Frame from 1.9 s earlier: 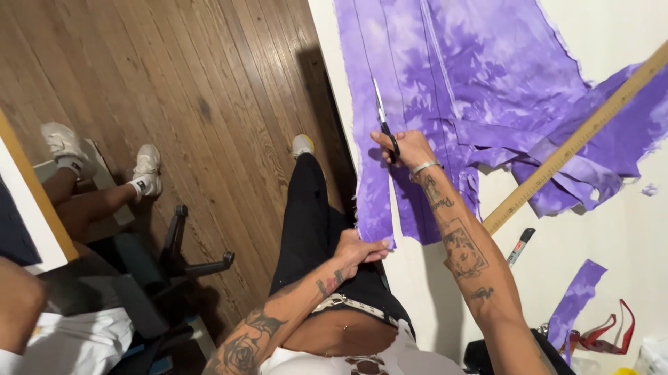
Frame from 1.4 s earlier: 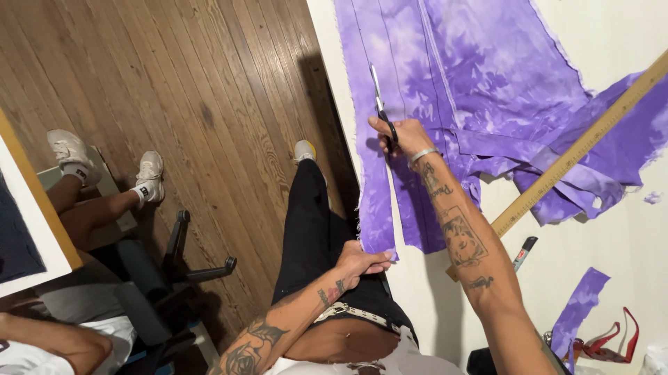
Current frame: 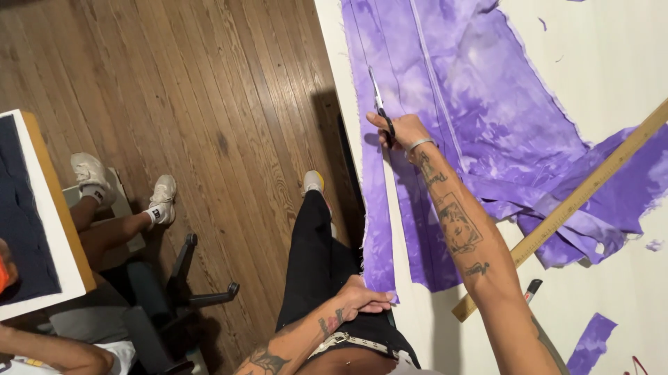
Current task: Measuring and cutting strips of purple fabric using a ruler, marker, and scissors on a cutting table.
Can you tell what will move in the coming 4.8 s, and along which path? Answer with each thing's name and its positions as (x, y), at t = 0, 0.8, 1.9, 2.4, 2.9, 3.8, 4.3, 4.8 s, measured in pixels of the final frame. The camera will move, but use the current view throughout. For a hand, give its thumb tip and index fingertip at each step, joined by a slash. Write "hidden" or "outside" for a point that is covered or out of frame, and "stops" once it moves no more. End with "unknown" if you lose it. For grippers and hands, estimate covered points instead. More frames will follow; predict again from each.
black-handled scissors: (381, 110) (376, 78) (366, 52) (363, 27) (350, 21) (437, 192) (482, 280) (552, 315)
wooden ruler: (569, 204) (569, 204) (569, 204) (569, 204) (569, 204) (569, 204) (591, 235) (610, 252)
large purple tie-dye fabric: (485, 141) (479, 144) (483, 151) (485, 150) (487, 148) (487, 148) (491, 158) (485, 162)
frayed purple fabric strip: (376, 203) (374, 193) (369, 184) (370, 178) (371, 170) (522, 342) outside outside
left hand: (395, 295)/(387, 297) (394, 302)/(386, 298) (390, 309)/(388, 304) unknown
right hand: (365, 116)/(379, 134) (361, 83)/(374, 107) (353, 55)/(367, 75) (351, 30)/(366, 51) (343, 42)/(358, 56) unknown

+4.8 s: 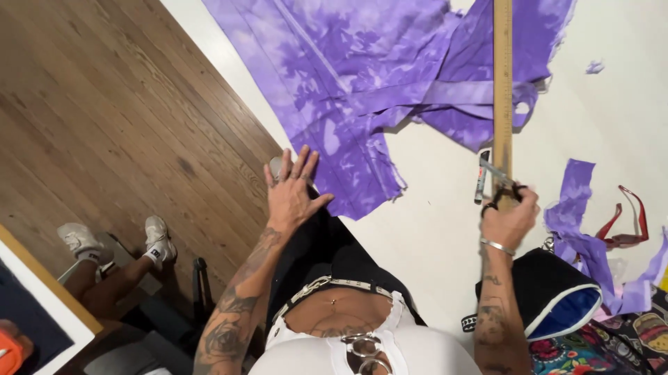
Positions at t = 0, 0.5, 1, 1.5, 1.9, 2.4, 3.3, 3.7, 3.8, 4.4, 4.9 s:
black-handled scissors: (501, 179) (467, 230) (393, 260) (377, 245) (373, 242) (372, 244) (365, 231) (360, 223) (360, 223) (358, 216) (353, 207)
wooden ruler: (503, 89) (450, 129) stops
large purple tie-dye fabric: (391, 68) (392, 82) (396, 91) (396, 95) (394, 89) (393, 88) (391, 86) (394, 83) (394, 84) (396, 81) (395, 77)
left hand: (333, 200)/(317, 154) (329, 207)/(328, 213) (353, 215)/(350, 218) (358, 223)/(353, 219) (358, 222)/(353, 219) (356, 223)/(352, 221) (354, 224)/(353, 224) stops
right hand: (482, 206)/(514, 192) (444, 236)/(462, 222) (395, 271)/(396, 280) (376, 257)/(381, 263) (373, 258)/(380, 263) (371, 262)/(378, 265) (365, 243)/(370, 253) (359, 236)/(367, 245) (358, 237)/(367, 245) (356, 231)/(365, 237) (350, 222)/(359, 228)

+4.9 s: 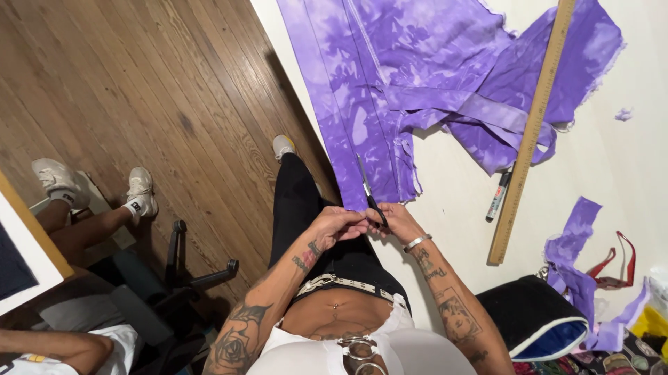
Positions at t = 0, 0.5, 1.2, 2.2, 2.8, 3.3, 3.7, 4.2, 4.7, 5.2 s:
black-handled scissors: (369, 196) (368, 194) (365, 179) (359, 157) (352, 138) (349, 129) (348, 123) (344, 111) (340, 98) (338, 84)
large purple tie-dye fabric: (433, 76) (434, 75) (435, 74) (436, 72) (435, 63) stops
straight purple fabric strip: hidden hidden (353, 200) (351, 193) (349, 186) (347, 184) (347, 184) (346, 179) (345, 173) (343, 168)
left hand: (366, 215)/(365, 218) (364, 217)/(364, 219) (363, 218)/(363, 221) (364, 222)/(364, 223) (363, 224)/(363, 225) (363, 227)/(362, 228) (363, 229)/(362, 230) (363, 230)/(362, 231) (362, 232)/(361, 233) (360, 235)/(356, 235)
right hand: (364, 210)/(371, 218) (362, 208)/(370, 217) (358, 190)/(368, 201) (350, 170)/(364, 182) (341, 149)/(354, 163) (338, 137)/(352, 153) (336, 132)/(351, 146) (331, 120)/(347, 135) (326, 107)/(344, 122) (325, 95)/(341, 109)

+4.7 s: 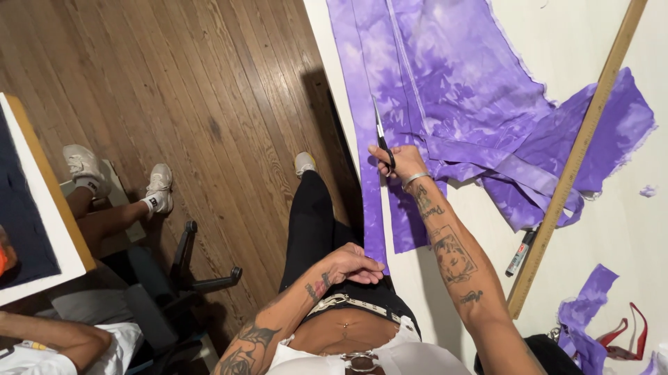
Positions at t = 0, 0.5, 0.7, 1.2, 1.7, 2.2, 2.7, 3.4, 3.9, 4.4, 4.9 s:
black-handled scissors: (382, 140) (382, 127) (379, 116) (375, 106) (372, 97) (371, 86) (368, 72) (365, 61) (364, 52) (361, 39) (357, 27)
straight purple fabric strip: (373, 208) (371, 203) (371, 199) (370, 192) (367, 187) (367, 181) (367, 177) (366, 169) (366, 166) (364, 159) (362, 154)
left hand: (383, 269)/(382, 269) (381, 272)/(376, 270) (382, 274)/(376, 272) (379, 274)/(373, 272) (378, 274)/(373, 272) (379, 274)/(374, 277) stops
right hand: (369, 147)/(382, 162) (368, 135)/(380, 149) (367, 123)/(377, 140) (363, 112)/(375, 129) (361, 105)/(374, 122) (358, 94)/(369, 112) (356, 81)/(364, 99) (352, 71)/(365, 90) (350, 59)/(365, 79) (347, 47)/(362, 66) (343, 34)/(358, 57)

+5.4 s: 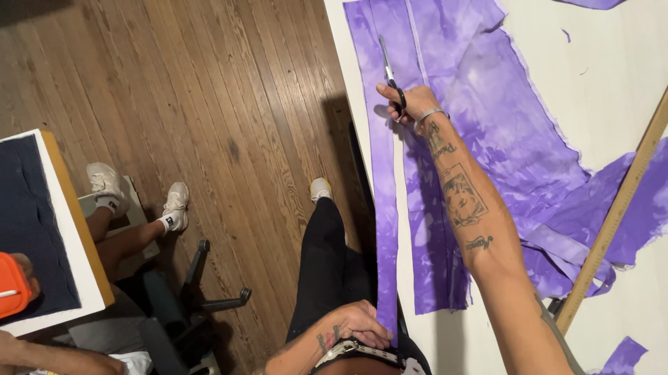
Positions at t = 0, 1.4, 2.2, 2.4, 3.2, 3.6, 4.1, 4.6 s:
black-handled scissors: (391, 80) (387, 60) (384, 38) (383, 37) (498, 272) (547, 373) outside (456, 371)
large purple tie-dye fabric: (505, 177) (507, 177) (508, 180) (508, 184) (519, 205) (535, 221) (521, 208) (529, 224)
straight purple fabric strip: (385, 198) (382, 171) (381, 167) (381, 168) (528, 348) (512, 368) outside outside
left hand: (394, 338)/(391, 337) (392, 290)/(384, 290) (393, 294)/(377, 291) (394, 296)/(380, 294) outside (433, 247)/(439, 212) (414, 230)/(424, 182) (419, 313)/(403, 304)
right hand: (376, 87)/(390, 108) (372, 65)/(387, 88) (368, 43)/(380, 67) (368, 46)/(386, 65) outside outside/(541, 371) outside outside

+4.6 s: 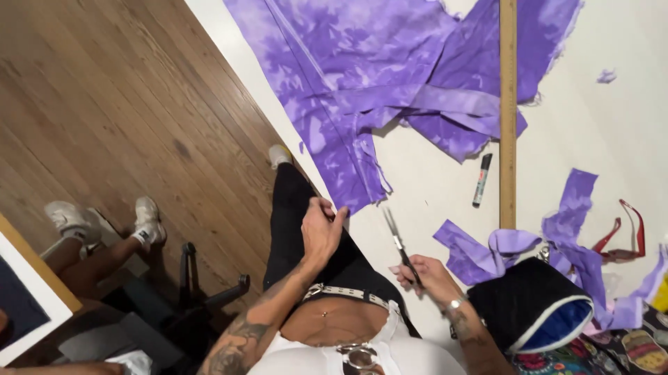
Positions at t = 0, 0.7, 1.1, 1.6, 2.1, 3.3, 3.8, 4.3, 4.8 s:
black-handled scissors: (401, 249) (377, 231) (385, 223) (387, 224) (389, 225) (383, 215) (376, 200) (375, 194) (371, 185)
left hand: (344, 205)/(327, 204) (350, 209)/(340, 211) (365, 200)/(352, 198) (363, 203)/(351, 199) (365, 203)/(352, 199) (371, 210)/(362, 207) (371, 213)/(363, 210) stops
right hand: (402, 266)/(401, 269) (372, 248)/(379, 253) (381, 237)/(386, 244) (385, 236)/(390, 243) (386, 242)/(393, 245) (378, 230)/(389, 235) (371, 216)/(383, 223) (370, 214)/(383, 219) (365, 201)/(380, 209)

